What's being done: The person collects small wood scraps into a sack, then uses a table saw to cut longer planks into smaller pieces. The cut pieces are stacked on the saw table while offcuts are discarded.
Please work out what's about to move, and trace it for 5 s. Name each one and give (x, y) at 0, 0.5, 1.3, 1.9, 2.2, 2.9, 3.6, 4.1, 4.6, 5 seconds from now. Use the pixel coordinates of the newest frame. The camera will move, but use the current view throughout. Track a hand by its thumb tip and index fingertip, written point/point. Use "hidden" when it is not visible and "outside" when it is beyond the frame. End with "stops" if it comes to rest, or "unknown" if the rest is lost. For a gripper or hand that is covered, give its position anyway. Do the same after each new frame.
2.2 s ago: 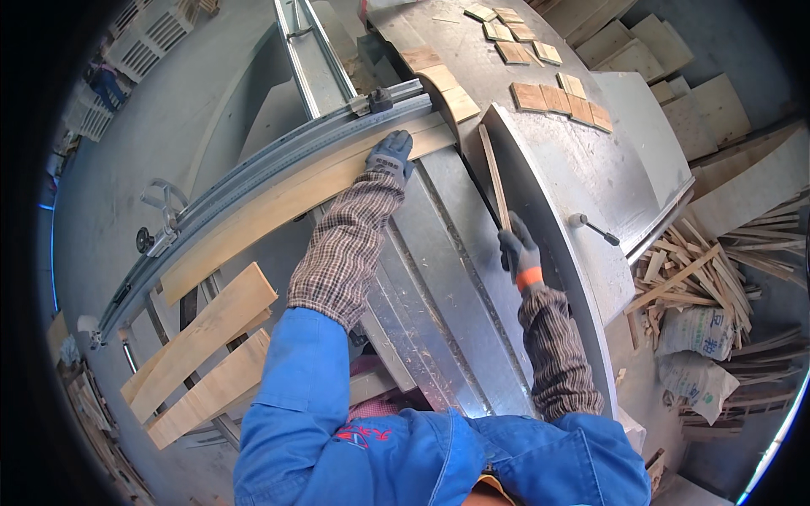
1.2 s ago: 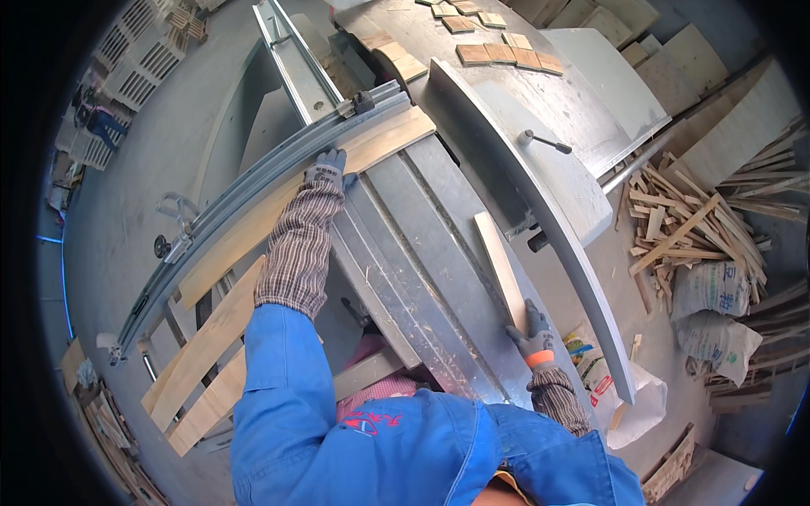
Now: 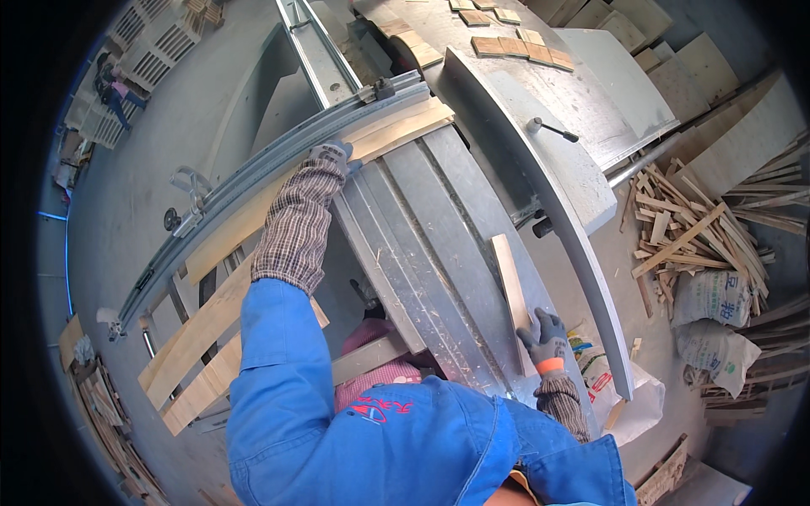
long plywood plank with a reddish-brown face: (306, 177) (352, 227) (319, 239) (332, 227) (335, 222) (368, 223) stops
thin pale veneer strip: (301, 172) (349, 217) (348, 201) (329, 148) outside (472, 298) (554, 449) (586, 465) (616, 484) (630, 486)
left hand: (358, 163)/(345, 151) (405, 214)/(396, 202) (387, 228)/(352, 206) (337, 226)/(347, 234) (345, 221)/(357, 233) (423, 270)/(443, 242) (594, 411)/(597, 398) (627, 450)/(620, 448) (638, 480)/(634, 478) (645, 484)/(638, 477)
right hand: (520, 333)/(538, 311) (475, 222)/(469, 222) (473, 150)/(470, 159) (458, 34)/(454, 41) unknown

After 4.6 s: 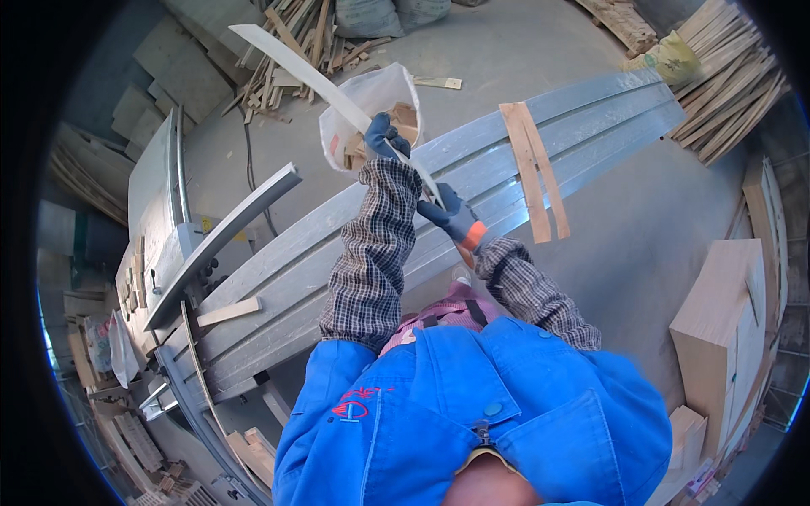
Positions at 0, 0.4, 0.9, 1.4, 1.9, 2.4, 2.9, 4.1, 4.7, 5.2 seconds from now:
thin pale veneer strip: (395, 149) (445, 96) (482, 126) (507, 105) (516, 125) (552, 117) (572, 148) (503, 188) (525, 153) (577, 140)
left hand: (383, 114)/(381, 123) (407, 87)/(404, 104) (457, 154)/(448, 118) (482, 117)/(463, 127) (500, 123)/(498, 134) (506, 81)/(523, 98) (527, 194)/(525, 199) (467, 164)/(489, 171) (509, 146)/(490, 153) (509, 208)/(501, 205)
right hand: (420, 210)/(425, 187) (483, 174)/(487, 159) (538, 170)/(538, 146) (515, 145)/(517, 144) (504, 141)/(502, 133) (535, 89)/(526, 92) (568, 100)/(550, 77) (496, 199)/(471, 196) (528, 182)/(534, 164) (579, 185)/(598, 179)

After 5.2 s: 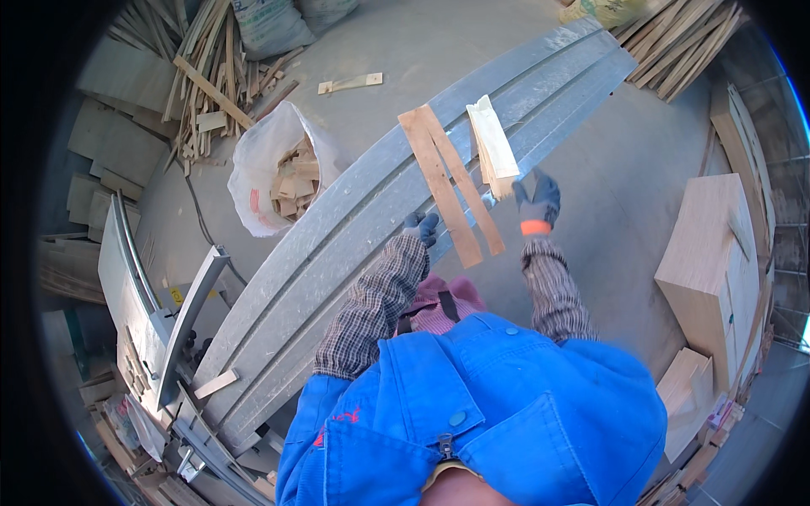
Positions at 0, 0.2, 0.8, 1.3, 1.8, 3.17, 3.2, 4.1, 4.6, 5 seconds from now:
reddish veneer strips: (451, 182) (451, 182) (443, 181) (430, 197) (455, 220) (464, 160) (464, 160) (464, 160) hidden hidden
metal sliding saw table with crosscut fence: (367, 221) (367, 221) (367, 221) (367, 221) (367, 221) (367, 221) (367, 221) (277, 367) (262, 398) (241, 422)
left hand: (437, 226)/(431, 222) (444, 219)/(437, 221) (450, 221)/(451, 215) (404, 194)/(427, 160) (421, 183)/(436, 169) (383, 197)/(386, 198) (378, 208)/(381, 210) (308, 395)/(309, 388) (371, 489)/(370, 485) (390, 487)/(388, 486)
right hand: (512, 184)/(534, 171) (512, 209)/(521, 211) (452, 241)/(465, 219) (485, 245)/(475, 236) (468, 213)/(444, 225) (481, 144)/(508, 120) (479, 150)/(505, 125) (451, 121)/(469, 97) (250, 396)/(237, 393) (257, 461)/(246, 463)

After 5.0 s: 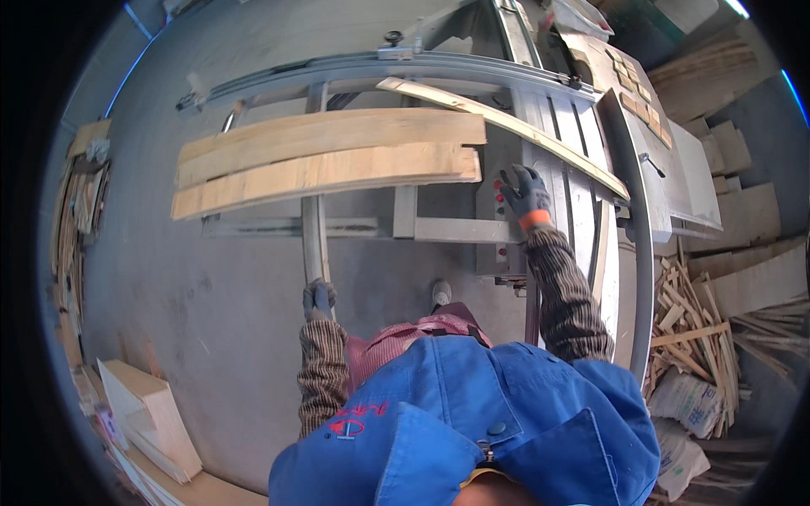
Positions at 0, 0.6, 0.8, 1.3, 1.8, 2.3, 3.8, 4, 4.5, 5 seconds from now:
long plywood plank with a reddish-brown face: (513, 124) (503, 134) (517, 131) (517, 137) (440, 169) (433, 174) (439, 182) (437, 189) (432, 200) (448, 196)
metal sliding saw table with crosscut fence: (580, 304) (588, 327) stops
left hand: (321, 283)/(323, 282) (347, 263)/(349, 262) (348, 239)/(351, 239) (353, 153)/(357, 154) (426, 159)/(430, 152) (435, 174)/(428, 155) (417, 158)/(416, 163) (412, 173)/(410, 180) (401, 191)/(395, 195) (402, 163)/(404, 164)
right hand: (505, 189)/(515, 168) (522, 144)/(524, 134) (535, 129)/(535, 123) (546, 147)/(545, 136) (473, 173)/(473, 162) (484, 192)/(499, 169) (517, 218)/(533, 192) (504, 212)/(517, 180) (492, 232)/(497, 191) (487, 222)/(508, 190)

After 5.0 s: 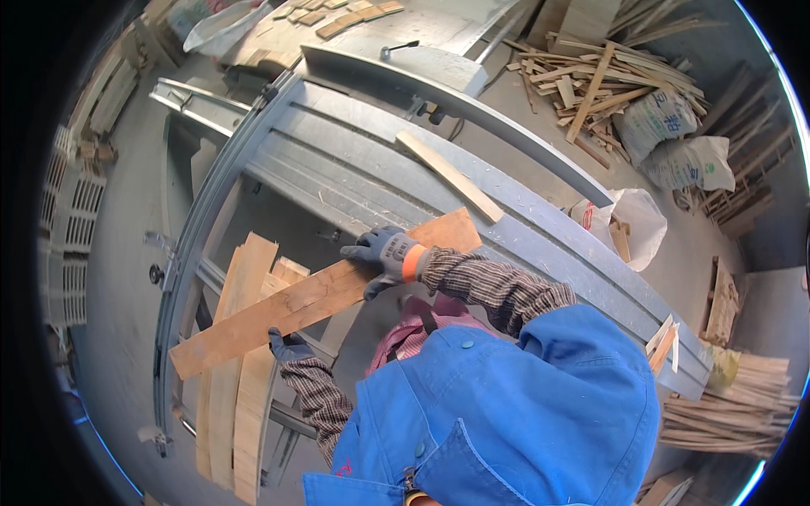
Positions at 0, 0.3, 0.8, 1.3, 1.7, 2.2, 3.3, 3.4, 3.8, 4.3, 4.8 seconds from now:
long plywood plank with a reddish-brown face: (323, 293) (301, 275) (394, 135) (315, 110) (224, 404) outside outside outside outside outside hidden
left hand: (270, 329)/(272, 320) (274, 285)/(274, 277) (289, 273)/(292, 279) (352, 297)/(356, 293) (369, 361)/(365, 354) (476, 494)/(467, 489) outside outside (592, 498)/(588, 493) (566, 491)/(569, 485) (532, 482)/(535, 479)
right hand: (371, 296)/(348, 247) (399, 274)/(405, 255) (455, 225)/(461, 223) (435, 186)/(436, 178) (313, 350)/(314, 346) (422, 498)/(419, 493) outside/(487, 504) (485, 502)/(485, 498) (519, 462)/(520, 458) (552, 439)/(550, 436) (582, 383)/(578, 382)

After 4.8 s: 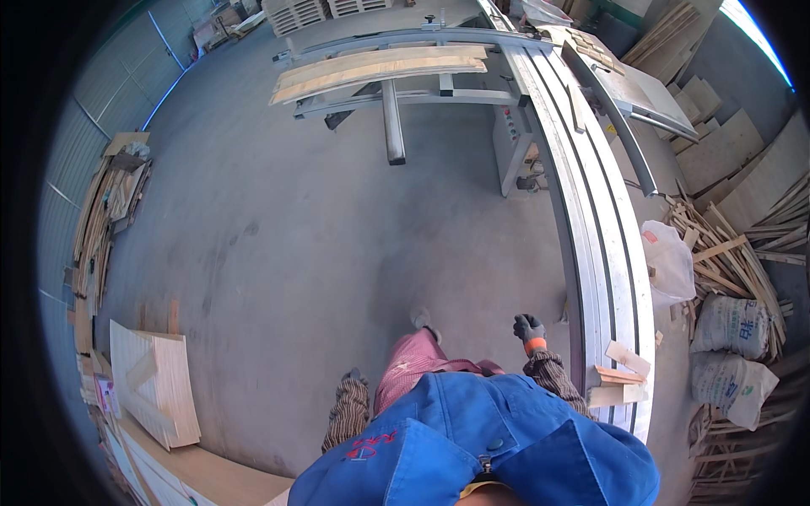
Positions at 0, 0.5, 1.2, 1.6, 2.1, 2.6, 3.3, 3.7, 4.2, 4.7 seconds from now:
long pale plywood plank: (377, 62) (377, 62) (377, 62) (377, 62) (407, 75) (415, 70) (445, 57) (470, 49) (488, 67) (497, 67)
left hand: (349, 365)/(355, 371) (366, 226)/(364, 230) (374, 125)/(366, 126) (379, 94)/(368, 92) (398, 70)/(390, 53) (405, 67)/(401, 63) (457, 52)/(452, 48) (484, 47)/(477, 45) (496, 53)/(490, 54) (510, 67)/(509, 54)
right hand: (518, 315)/(515, 316) (533, 225)/(531, 226) (526, 94)/(526, 95) (491, 67)/(499, 69) (483, 67)/(486, 62) (498, 61)/(498, 54) (547, 77)/(550, 71) (567, 86)/(573, 81) (562, 83)/(571, 80) (557, 85)/(562, 84)

